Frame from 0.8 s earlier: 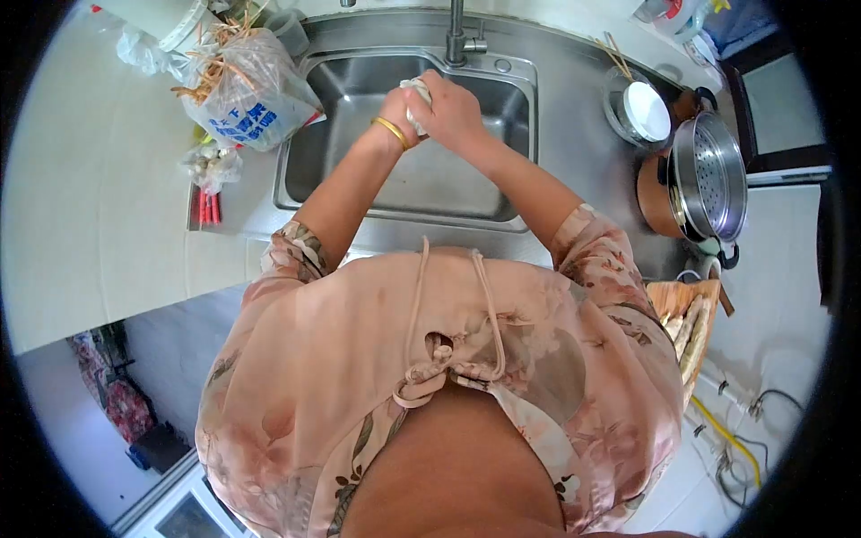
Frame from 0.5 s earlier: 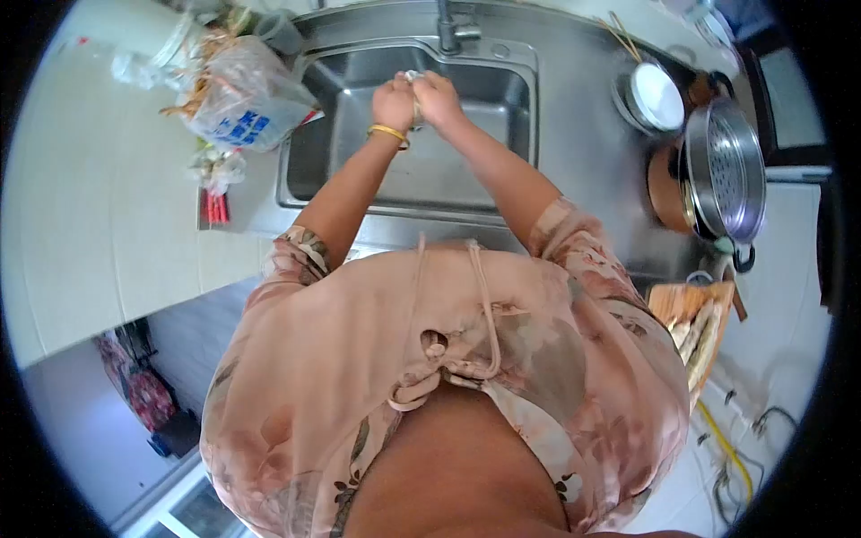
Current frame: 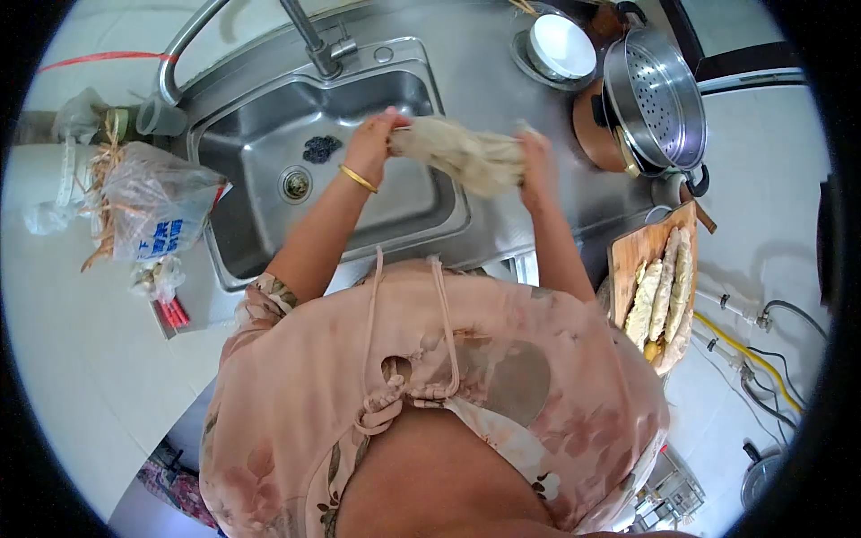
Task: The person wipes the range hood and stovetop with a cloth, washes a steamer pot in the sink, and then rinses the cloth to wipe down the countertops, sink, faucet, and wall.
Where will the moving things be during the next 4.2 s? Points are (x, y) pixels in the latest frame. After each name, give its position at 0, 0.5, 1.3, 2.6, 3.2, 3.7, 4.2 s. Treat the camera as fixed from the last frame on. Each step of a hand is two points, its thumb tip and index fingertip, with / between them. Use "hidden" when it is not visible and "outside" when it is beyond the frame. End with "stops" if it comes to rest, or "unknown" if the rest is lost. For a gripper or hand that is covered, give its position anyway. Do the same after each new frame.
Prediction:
beige cleaning cloth: (461, 152) (466, 91) (418, 10) outside outside outside hidden
left hand: (385, 111)/(399, 120) (354, 192)/(361, 197) (331, 183)/(335, 186) (330, 124)/(333, 127) (312, 127)/(317, 129) (295, 114)/(302, 116) outside
right hand: (526, 138)/(520, 133) (465, 96)/(493, 68) (411, 14)/(424, 4) outside outside outside outside

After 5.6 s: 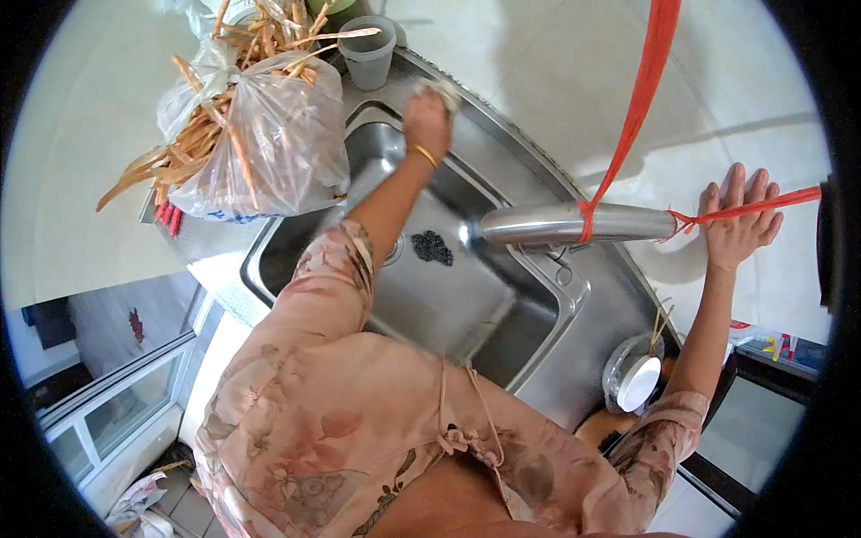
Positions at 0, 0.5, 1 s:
beige cleaning cloth: (439, 95) (404, 96) (413, 123)
left hand: (452, 125)/(440, 100) (413, 118)/(412, 96) (422, 146)/(416, 123)

